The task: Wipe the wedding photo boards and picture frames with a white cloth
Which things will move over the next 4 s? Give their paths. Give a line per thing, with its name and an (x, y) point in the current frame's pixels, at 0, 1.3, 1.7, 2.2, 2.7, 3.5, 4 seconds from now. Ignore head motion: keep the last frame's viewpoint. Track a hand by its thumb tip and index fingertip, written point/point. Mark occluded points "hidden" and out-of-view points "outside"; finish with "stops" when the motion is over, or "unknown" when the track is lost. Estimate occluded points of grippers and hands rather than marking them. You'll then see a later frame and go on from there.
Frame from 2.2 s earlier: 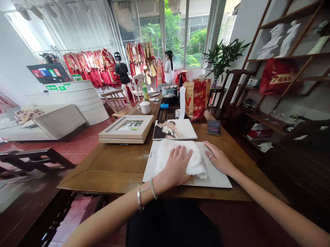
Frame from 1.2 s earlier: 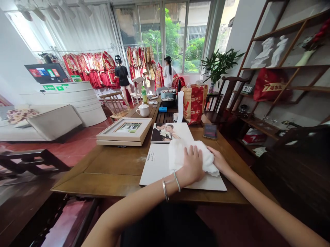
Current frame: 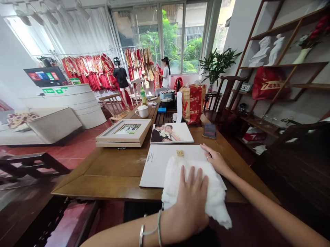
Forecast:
white cloth: (195, 189) (179, 183) (160, 156) (160, 176) (130, 175) (102, 173) (102, 173)
left hand: (210, 214)/(208, 178) (176, 202)/(197, 176) (161, 169)/(172, 151) (158, 194)/(175, 165) (123, 191)/(143, 168) (149, 174)/(144, 162) (147, 171)/(141, 164)

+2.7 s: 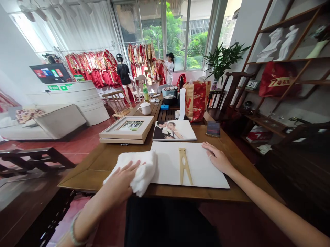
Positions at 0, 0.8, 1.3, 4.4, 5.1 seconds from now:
white cloth: (133, 170) (105, 168) stops
dark wedding photo board with white back and stand: (187, 164) (186, 163) (187, 161) (201, 168) (184, 140)
white wedding photo board with couple portrait: (174, 130) (174, 130) (174, 130) (177, 111) (178, 107)
left hand: (126, 186)/(145, 164) (152, 170)/(146, 158) (150, 167)/(144, 160) (154, 118)/(155, 114) (149, 117)/(150, 112)
right hand: (208, 151)/(200, 146) (207, 151)/(206, 143) (205, 151)/(205, 144) (214, 191)/(215, 179) unknown

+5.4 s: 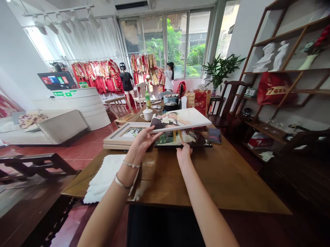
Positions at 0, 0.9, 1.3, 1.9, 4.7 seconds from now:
white wedding photo board with couple portrait: (179, 119) (178, 130) (178, 133) stops
wooden picture frame with green garden wedding photo: (130, 132) (130, 132) (130, 132) (130, 132) (133, 124)
left hand: (154, 127)/(156, 124) (155, 129)/(158, 131) unknown
right hand: (182, 143)/(186, 139) (195, 144)/(188, 146) (194, 141)/(196, 138) (195, 143)/(198, 142) (150, 133)/(151, 132)

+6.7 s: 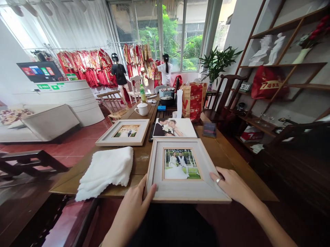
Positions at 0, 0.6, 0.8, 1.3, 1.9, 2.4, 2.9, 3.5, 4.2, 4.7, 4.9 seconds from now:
white cloth: (107, 170) (107, 170) (107, 170) (110, 168) (152, 140) (156, 161) (160, 157) (176, 181) (180, 181) (181, 160) (193, 196)
left hand: (154, 184)/(153, 179) (152, 180)/(151, 177) (133, 180)/(136, 165) (119, 171)/(122, 169) (157, 147)/(162, 130) (160, 176)/(170, 155) (168, 166)/(172, 147) (187, 202)/(191, 171) (193, 198)/(196, 169) (191, 175)/(196, 154) (208, 216)/(210, 182)
right hand: (211, 173)/(216, 182) (201, 150)/(200, 139) (201, 152)/(197, 143) (201, 153)/(195, 143) (202, 154)/(194, 144) (203, 154)/(194, 143) (203, 155)/(193, 148) (200, 152)/(192, 145) (200, 152)/(192, 143) (200, 151)/(193, 142) (199, 149)/(193, 143)

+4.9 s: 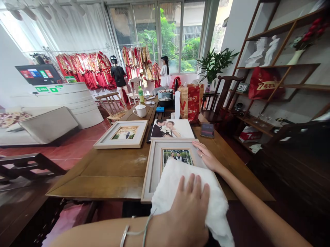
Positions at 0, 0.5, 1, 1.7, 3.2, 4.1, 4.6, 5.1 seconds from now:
white cloth: (190, 198) (182, 157) (162, 189) (154, 195) (158, 145) (163, 156) (173, 176) (164, 168)
left hand: (205, 217)/(207, 183) (195, 169)/(192, 148) (174, 199)/(177, 176) (155, 224)/(171, 183) (163, 156)/(166, 140) (168, 170)/(176, 150) (179, 196)/(187, 168) (171, 184)/(175, 159)

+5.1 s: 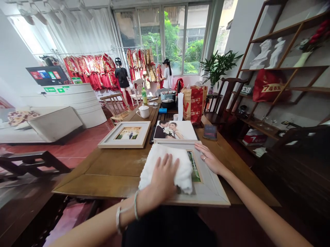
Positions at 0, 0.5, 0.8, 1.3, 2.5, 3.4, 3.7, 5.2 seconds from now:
white cloth: (167, 169) (157, 191) (164, 178) (177, 176) (191, 177) (202, 207) (181, 160) (168, 197)
left hand: (173, 185)/(177, 160) (156, 220)/(166, 178) (166, 199)/(169, 167) (186, 196)/(190, 167) (202, 193)/(205, 169) outside/(226, 209) (191, 174)/(193, 153) (182, 221)/(185, 183)
right hand: (201, 156)/(192, 147) (201, 156)/(193, 147) (202, 157)/(193, 147) (201, 156)/(193, 147) (203, 152)/(198, 142) (198, 154)/(194, 146) stops

